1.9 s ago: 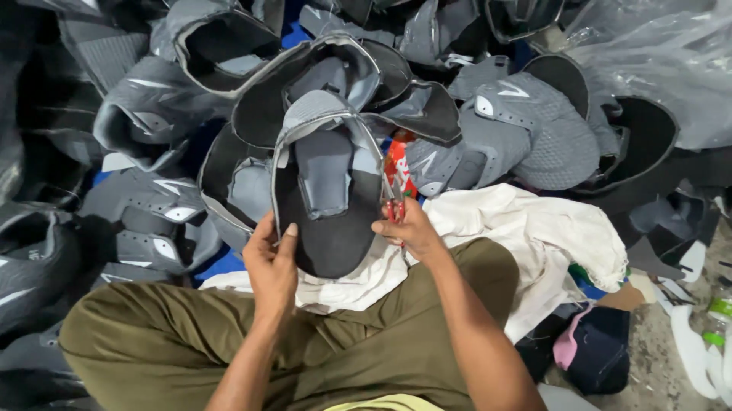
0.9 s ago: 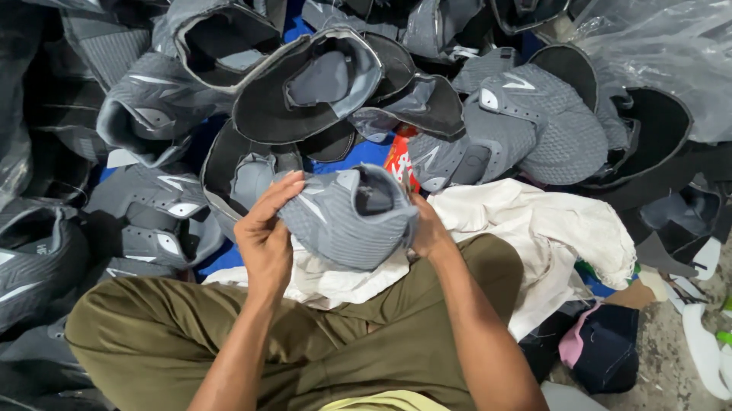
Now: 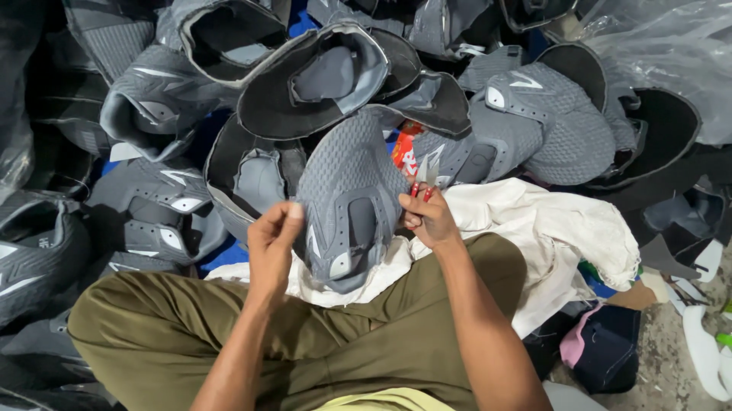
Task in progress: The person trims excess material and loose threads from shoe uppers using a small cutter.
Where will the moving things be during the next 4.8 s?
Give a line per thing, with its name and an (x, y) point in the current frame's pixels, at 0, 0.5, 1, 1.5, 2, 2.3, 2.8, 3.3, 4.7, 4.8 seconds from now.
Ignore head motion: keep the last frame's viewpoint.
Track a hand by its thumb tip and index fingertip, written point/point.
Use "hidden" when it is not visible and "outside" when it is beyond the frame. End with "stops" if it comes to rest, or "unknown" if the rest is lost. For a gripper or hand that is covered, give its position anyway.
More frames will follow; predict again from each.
grey shoe upper with black lining: (349, 200) (344, 198) (350, 192) (339, 199) (330, 231) (351, 252) (365, 254) (264, 293) hidden hidden
small red-handled thread cutter: (422, 185) (415, 184) (417, 177) (415, 181) (400, 203) (407, 192) (420, 179) (409, 182) (399, 159) (389, 157)
left hand: (297, 208)/(309, 206) (267, 174)/(284, 181) (296, 200)/(302, 204) (289, 211)/(304, 204) (306, 193)/(306, 186) (352, 216)/(358, 201) (365, 217)/(356, 211) (251, 200)/(261, 187) (275, 147)/(278, 141) (271, 147)/(282, 145)
right hand: (405, 197)/(409, 186) (399, 189)/(409, 200) (406, 193)/(416, 191) (413, 180)/(404, 184) (388, 225)/(385, 202) (389, 207)/(381, 197) (406, 191)/(407, 190) (392, 186)/(389, 193) (377, 170)/(382, 157) (363, 103)/(365, 63)

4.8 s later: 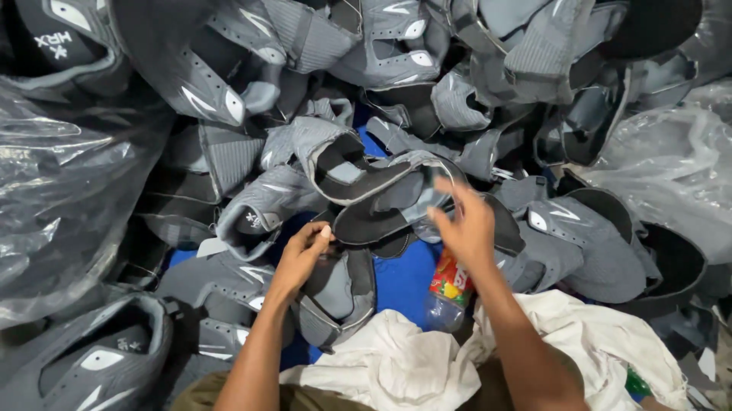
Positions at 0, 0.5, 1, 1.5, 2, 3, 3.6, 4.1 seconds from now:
small red-handled thread cutter: (441, 255) (409, 245) (439, 250) (414, 243) (407, 247) (386, 292) (376, 277) (375, 276)
grey shoe upper with black lining: (395, 199) (384, 273) (397, 293) (363, 283) (367, 293) stops
grey shoe upper with black lining: (340, 161) (344, 199) (342, 213) stops
left hand: (328, 230)/(330, 226) (297, 220)/(322, 231) (350, 272)/(358, 271) (329, 227)/(315, 221) (365, 275)/(350, 261) (358, 264)/(355, 264) (352, 262)/(356, 263) (358, 262)/(356, 265)
right hand: (430, 211)/(438, 182) (425, 246)/(424, 239) (419, 263)/(432, 246) (393, 257)/(407, 251) (386, 259)/(400, 253) (373, 300)/(392, 292) (367, 289)/(385, 280) (368, 288)/(387, 281)

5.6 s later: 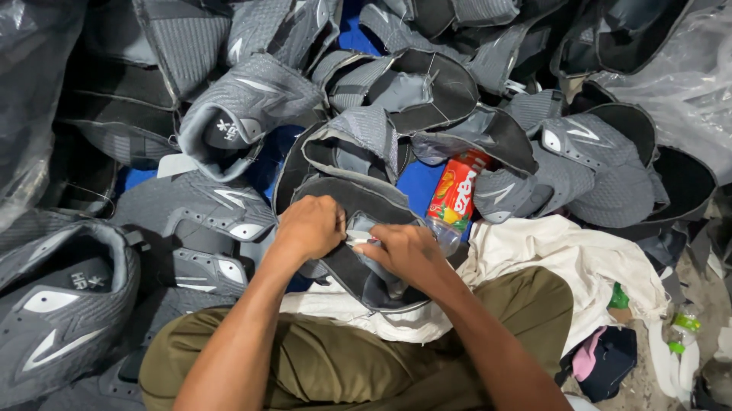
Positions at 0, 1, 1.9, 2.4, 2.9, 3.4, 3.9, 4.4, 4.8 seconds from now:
small red-handled thread cutter: (364, 237) (443, 220) (411, 217) (412, 213) (407, 217) (408, 217) (408, 218) (401, 206) (412, 203)
grey shoe upper with black lining: (366, 243) (376, 253) (348, 268) (346, 267) (343, 277) stops
left hand: (337, 229)/(338, 228) (293, 151)/(288, 142) (388, 230)/(386, 218) (381, 221)/(383, 216) (374, 219)/(367, 217) (382, 221)/(378, 217) (379, 209)/(374, 211) stops
right hand: (358, 250)/(375, 240) (427, 237)/(433, 218) (399, 240)/(403, 225) (396, 232)/(393, 219) (389, 237)/(397, 227) (388, 234)/(396, 226) (390, 239)/(397, 228) (389, 223)/(385, 222) (394, 214)/(393, 219)

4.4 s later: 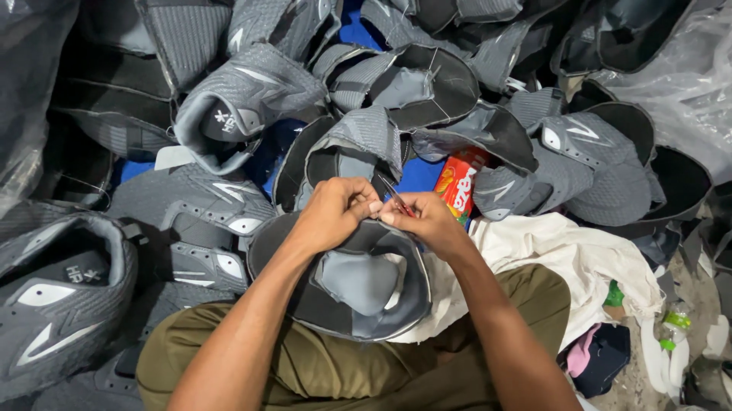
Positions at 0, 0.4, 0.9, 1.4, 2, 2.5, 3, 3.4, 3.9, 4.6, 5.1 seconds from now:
small red-handled thread cutter: (399, 201) (410, 198) (410, 197) (415, 226) (394, 220) (394, 218) (395, 218) (386, 216) (381, 218) (429, 219) (488, 216)
grey shoe upper with black lining: (341, 275) (342, 277) (340, 276) (340, 273) (339, 271) (339, 272) (341, 271) (342, 271) (340, 273) (368, 254) (418, 216)
left hand: (377, 205)/(372, 205) (378, 209)/(372, 206) (381, 213)/(376, 205) (375, 207)/(370, 203) (375, 208)/(372, 202) (375, 207)/(371, 203) (372, 193)/(367, 195) (369, 189)/(365, 190) (364, 184)/(359, 189) (311, 138)/(315, 146) (318, 149)/(299, 120)
right hand: (387, 218)/(383, 217) (392, 210)/(391, 215) (391, 202)/(390, 205) (417, 215)/(410, 221) (382, 232)/(406, 223) (380, 229)/(402, 222) (386, 229)/(404, 223) (374, 229)/(396, 218) (372, 229)/(390, 221) (415, 233)/(423, 224) (467, 223)/(472, 227)

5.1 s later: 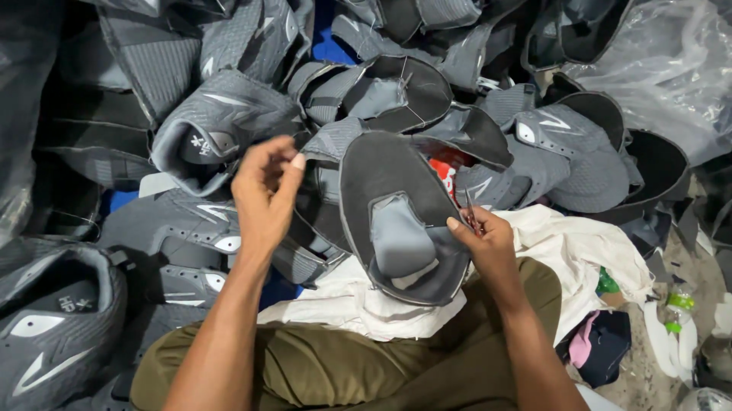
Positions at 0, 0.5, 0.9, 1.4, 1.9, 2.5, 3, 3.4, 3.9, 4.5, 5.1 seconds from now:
small red-handled thread cutter: (470, 215) (442, 242) (436, 248) (461, 233) (456, 205) (455, 193) (464, 193) (452, 210) (444, 208) (454, 200) (427, 198)
grey shoe upper with black lining: (403, 220) (374, 228) (367, 239) (392, 224) (382, 189) (379, 187) (395, 174) (396, 181) (386, 191) (388, 174) (358, 174)
left hand: (295, 164)/(273, 138) (347, 207)/(320, 150) (312, 170)/(310, 170) (278, 165)/(257, 134) (347, 196)/(352, 192) (334, 188)/(349, 186) (324, 179)/(333, 168) (346, 200)/(346, 173) (315, 172)/(317, 175) (355, 206)/(341, 174) (352, 227)/(356, 175)
right hand: (451, 223)/(456, 226) (427, 243)/(438, 242) (418, 251)/(431, 253) (443, 232)/(456, 242) (435, 206)/(446, 211) (427, 197)/(424, 190) (439, 200)/(436, 197) (429, 212)/(429, 205) (422, 216)/(424, 215) (428, 201)/(431, 197) (402, 201)/(415, 205)

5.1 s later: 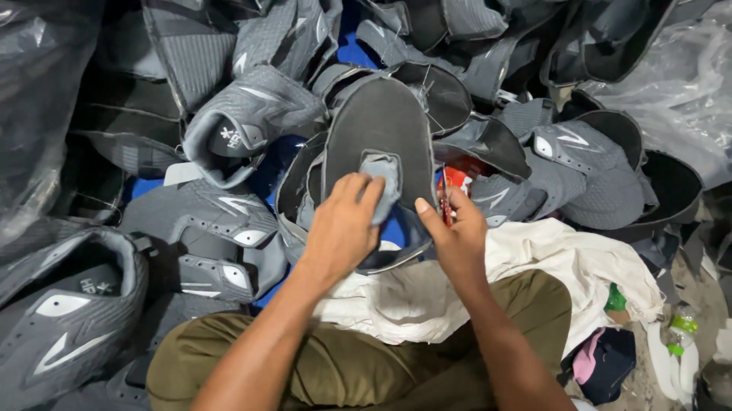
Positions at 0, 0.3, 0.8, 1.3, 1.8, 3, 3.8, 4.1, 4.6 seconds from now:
small red-handled thread cutter: (446, 202) (485, 187) (415, 205) (412, 201) hidden (450, 175) (452, 169) (490, 190) (447, 239)
grey shoe upper with black lining: (379, 174) (384, 185) (391, 189) (394, 189) (391, 189) (399, 201) (379, 190) (380, 181) (383, 187)
left hand: (369, 226)/(377, 175) (370, 194)/(375, 176) (371, 195)/(373, 187) (382, 202)/(385, 192) (380, 200)/(382, 190) (382, 211)/(372, 176) (335, 166)/(344, 156) (328, 163)/(335, 147) (331, 163)/(340, 147)
right hand: (421, 203)/(433, 207) (490, 193)/(469, 200) (400, 203)/(409, 215) (395, 198)/(404, 210) (400, 198)/(403, 213) (434, 174)/(442, 186) (438, 170)/(430, 170) (456, 185)/(460, 176) (455, 216)/(429, 210)

